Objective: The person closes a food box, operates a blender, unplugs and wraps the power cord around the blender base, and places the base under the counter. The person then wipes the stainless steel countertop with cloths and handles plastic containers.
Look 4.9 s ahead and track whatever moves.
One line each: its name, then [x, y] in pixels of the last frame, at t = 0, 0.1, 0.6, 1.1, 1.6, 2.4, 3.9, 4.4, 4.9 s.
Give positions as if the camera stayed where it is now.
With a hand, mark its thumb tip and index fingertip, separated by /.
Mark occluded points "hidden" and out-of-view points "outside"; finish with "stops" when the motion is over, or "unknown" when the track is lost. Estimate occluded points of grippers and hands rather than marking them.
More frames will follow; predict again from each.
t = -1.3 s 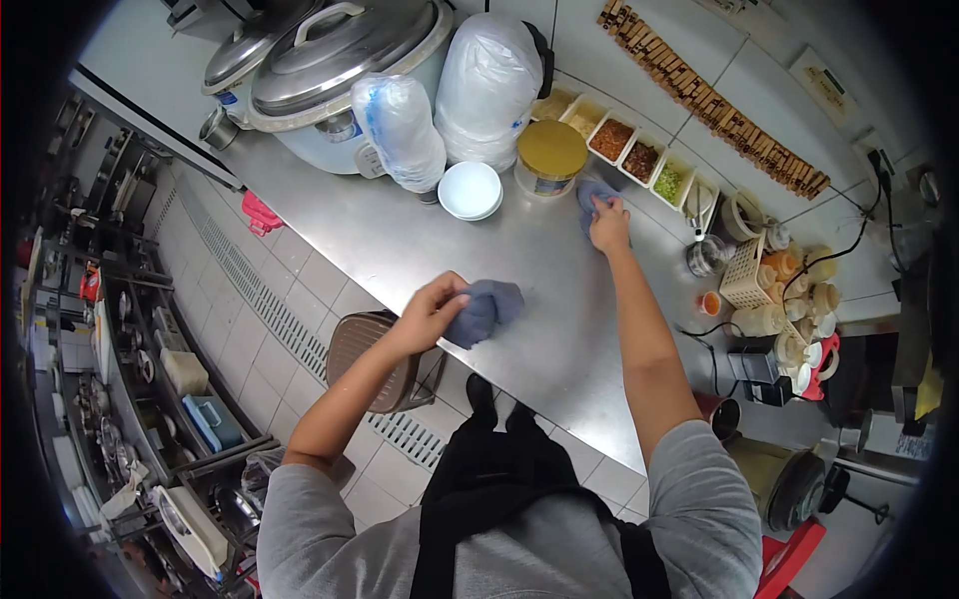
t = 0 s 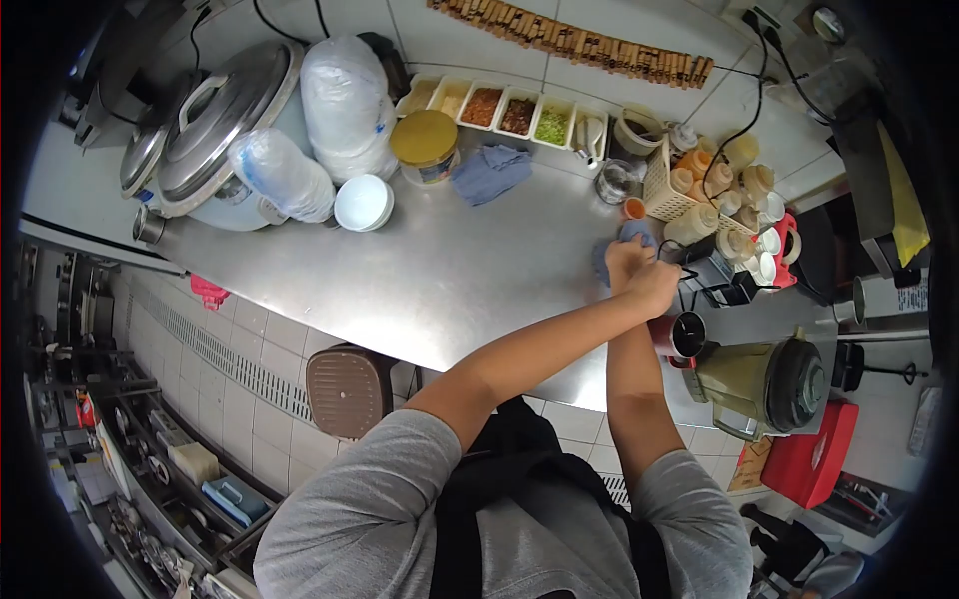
blue cloth: [622, 246] [616, 242] [509, 259] [393, 286] [298, 256] [563, 285] [544, 273] [544, 273] [550, 284]
blue cloth: [491, 174] [491, 174] [491, 174] [491, 174] [491, 174] [495, 169] [501, 233] stops
clear round plastic container: [429, 159] [429, 159] [429, 159] [429, 159] [429, 159] [429, 159] [458, 161] [372, 269] [364, 302]
yellow round lid: [424, 136] [424, 136] [424, 136] [424, 136] [424, 136] [424, 136] [446, 269] [424, 309] [422, 315]
black power cord: [682, 274] [675, 274] [645, 265] stops
left hand: [671, 288]/[669, 285] [669, 299]/[664, 286] [618, 399]/[633, 368] [351, 486]/[376, 460] [302, 431]/[308, 403] [484, 204]/[479, 183] [465, 174]/[443, 120] [284, 254]/[340, 242] [304, 287]/[361, 288]
right hand: [627, 253]/[641, 240] [614, 260]/[625, 242] [525, 261]/[522, 245] [410, 268]/[401, 255] [304, 280]/[300, 265] [584, 298]/[578, 280] [463, 301]/[464, 289] [432, 330]/[439, 320] [506, 265]/[527, 257]

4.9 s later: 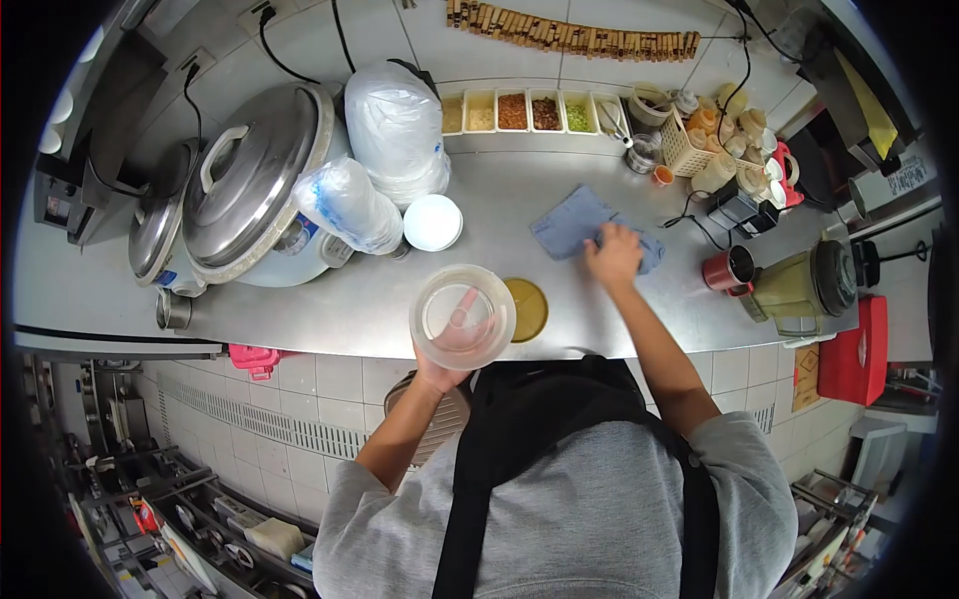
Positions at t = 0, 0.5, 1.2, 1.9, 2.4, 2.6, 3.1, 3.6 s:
blue cloth: [637, 249] [479, 157] [585, 167] [592, 227] [679, 344] [664, 289] stops
clear round plastic container: [463, 316] [452, 355] [448, 329] [484, 297] [510, 274] [540, 273] [634, 300] [680, 353]
red metal mug: [728, 270] [728, 270] [728, 270] [728, 270] [728, 270] [728, 270] [726, 269] [796, 291]
left hand: [422, 310]/[479, 296] [395, 347]/[449, 325] [383, 334]/[439, 309] unknown
right hand: [589, 245]/[604, 233] [495, 172]/[481, 156] [586, 170]/[582, 163] [606, 241]/[595, 229] [690, 348]/[691, 327] [742, 291]/[756, 285] [739, 286]/[733, 293] [820, 320]/[810, 328]

